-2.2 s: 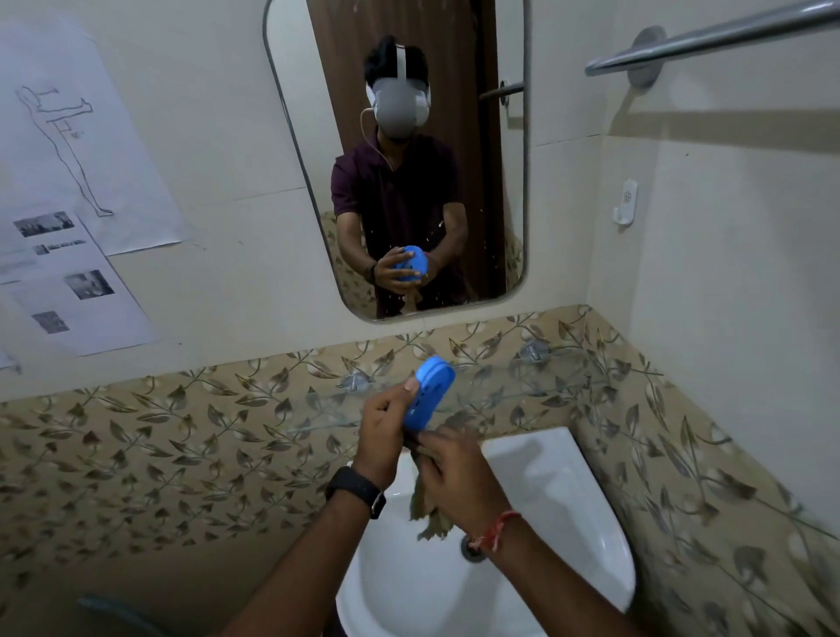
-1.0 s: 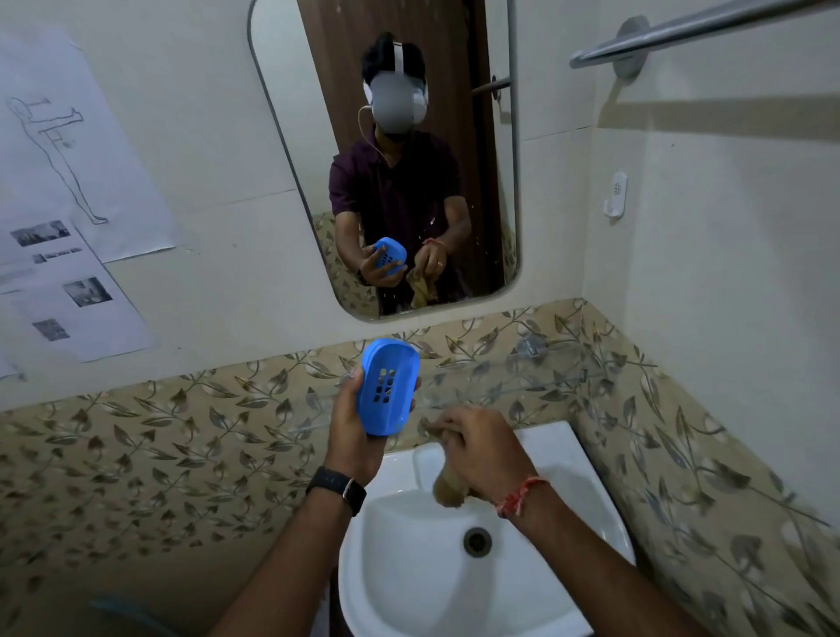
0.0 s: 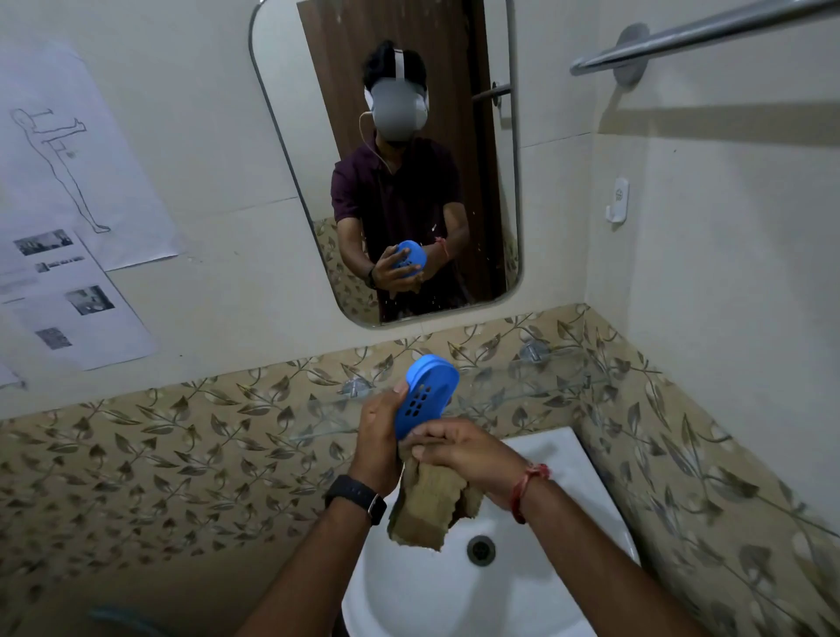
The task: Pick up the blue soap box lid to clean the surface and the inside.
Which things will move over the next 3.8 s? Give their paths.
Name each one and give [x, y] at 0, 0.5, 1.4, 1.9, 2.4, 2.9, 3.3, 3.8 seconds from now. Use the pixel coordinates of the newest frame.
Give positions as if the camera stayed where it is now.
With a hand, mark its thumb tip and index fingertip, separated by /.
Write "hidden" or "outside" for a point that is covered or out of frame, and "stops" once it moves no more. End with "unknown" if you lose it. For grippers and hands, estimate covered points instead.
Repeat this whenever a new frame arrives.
blue slotted soap box base: [427, 394] [436, 414] [407, 410] [408, 412] [405, 416] [407, 405] [392, 436] [392, 443]
olive-brown cloth: [429, 500] [493, 471] [473, 513] [429, 386] [418, 387] [435, 412] [460, 456] [446, 521]
left hand: [406, 382]/[422, 398] [423, 395]/[442, 403] [390, 395]/[410, 387] [394, 394]/[435, 391] [380, 393]/[424, 386] [386, 400]/[434, 405] [356, 416]/[407, 410] [360, 421]/[398, 414]
right hand: [413, 455]/[399, 455] [493, 425]/[475, 423] [455, 460]/[456, 457] [415, 426]/[396, 399] [418, 422]/[390, 406] [405, 428]/[382, 408] [474, 413]/[455, 392] [447, 510]/[418, 507]

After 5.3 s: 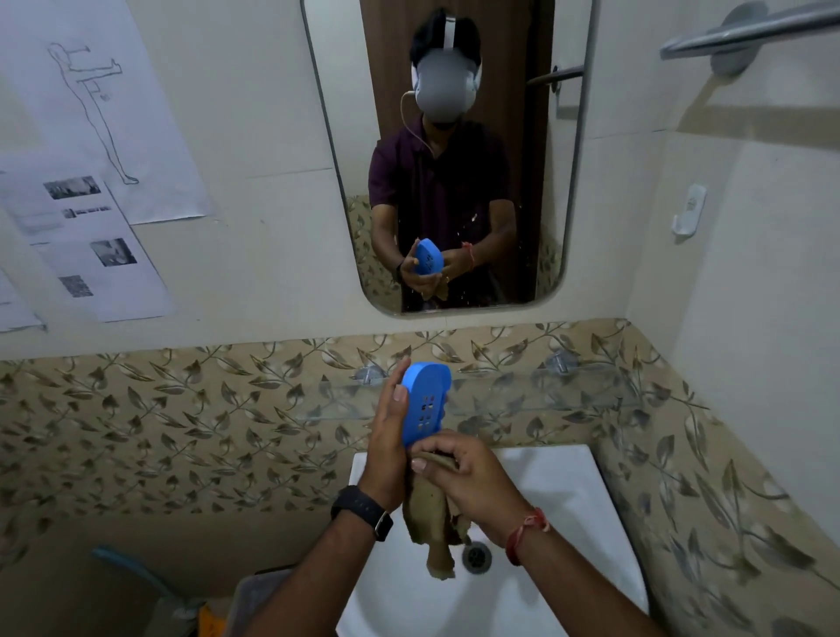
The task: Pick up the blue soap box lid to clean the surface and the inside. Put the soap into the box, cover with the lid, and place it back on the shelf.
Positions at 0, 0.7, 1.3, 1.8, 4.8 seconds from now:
blue slotted soap box base: [425, 403] [417, 385] [427, 363] [430, 366] [388, 502]
white patterned soap box lid: [441, 479] [441, 479] [441, 479] [441, 479] [462, 550]
olive-brown cloth: [433, 516] [442, 376] [441, 456] [456, 383] [511, 457]
left hand: [411, 383]/[415, 364] [399, 358]/[427, 356] [417, 345]/[433, 348] [412, 344]/[440, 347] [377, 483]/[394, 477]
right hand: [416, 459]/[406, 452] [431, 370]/[427, 354] [428, 411]/[418, 403] [465, 401]/[451, 386] [438, 531]/[455, 537]

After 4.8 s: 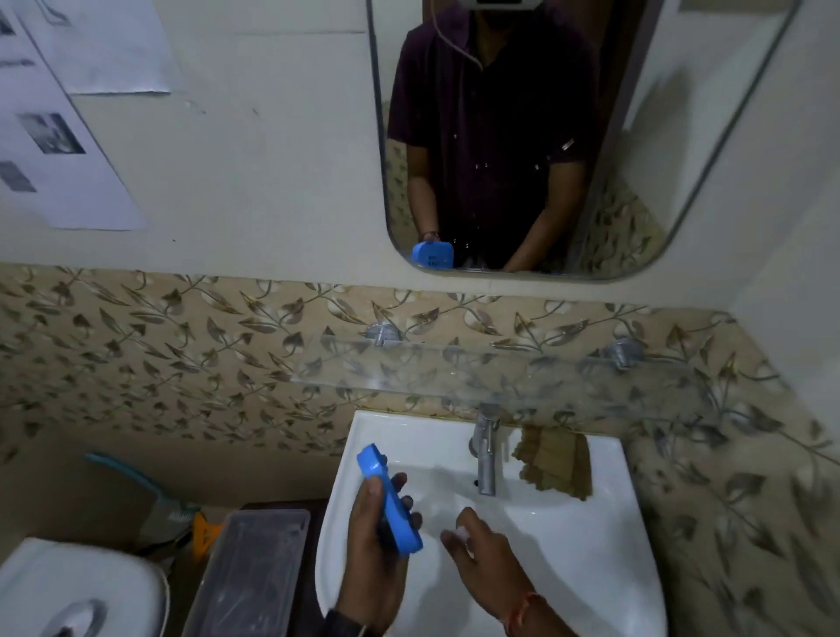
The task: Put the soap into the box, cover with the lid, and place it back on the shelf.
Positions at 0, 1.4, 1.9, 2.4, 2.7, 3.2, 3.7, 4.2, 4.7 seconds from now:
blue slotted soap box base: [390, 500] [456, 470] [453, 458] [454, 465] [459, 468] [460, 480] [461, 455] [470, 470] [478, 446]
white patterned soap box lid: [462, 535] [495, 486] [489, 487] [492, 485] [499, 489] [498, 485] [496, 465] [492, 430] [507, 411]
left hand: [380, 479]/[400, 468] [458, 449]/[496, 451] [453, 450]/[490, 450] [454, 451]/[492, 444] [457, 452]/[497, 449] [454, 453]/[495, 449] [519, 495]/[493, 436] [458, 410]/[467, 411] [508, 478]/[477, 376]
right hand: [444, 531]/[463, 541] [463, 422]/[492, 428] [473, 416]/[505, 452] [472, 414]/[520, 457] [476, 414]/[510, 449] [477, 410]/[514, 453] [493, 390]/[510, 435] [499, 475]/[501, 389] [519, 466]/[522, 383]

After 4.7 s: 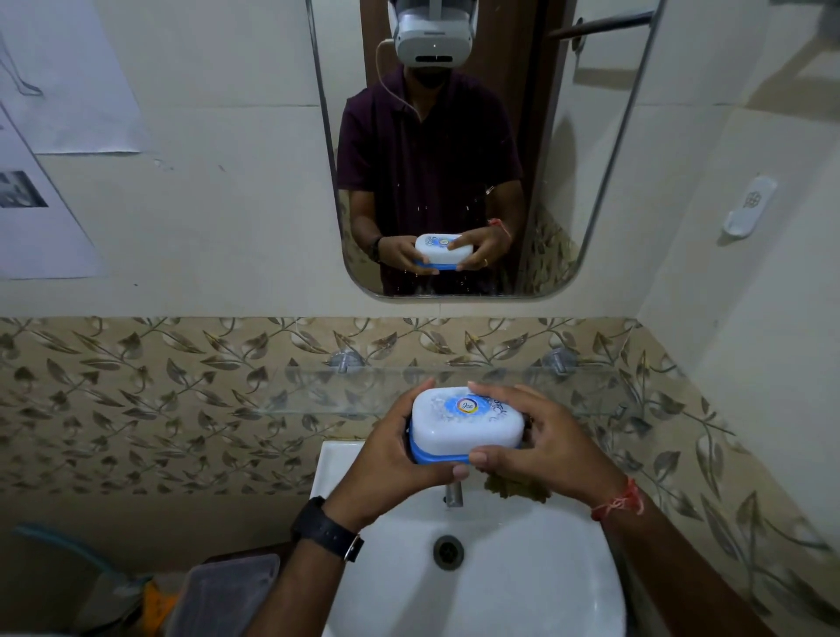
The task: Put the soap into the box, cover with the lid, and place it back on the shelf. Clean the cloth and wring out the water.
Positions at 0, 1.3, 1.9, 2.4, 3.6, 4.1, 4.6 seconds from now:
blue slotted soap box base: [444, 457] [455, 452] [455, 377] [457, 390] stops
white patterned soap box lid: [466, 419] [455, 420] [456, 353] [456, 366] stops
olive-brown cloth: [517, 487] [517, 487] [517, 487] [517, 487] [527, 454] [530, 509] outside
left hand: [467, 470]/[435, 385] [453, 461]/[438, 400] [449, 383]/[440, 337] [448, 387]/[439, 350] [510, 519]/[521, 498] [511, 550]/[524, 535] outside
right hand: [473, 455]/[472, 385] [468, 465]/[467, 394] [472, 385]/[476, 337] [477, 389]/[475, 353] [563, 531]/[556, 506] [544, 482]/[514, 509] [290, 631]/[283, 614]

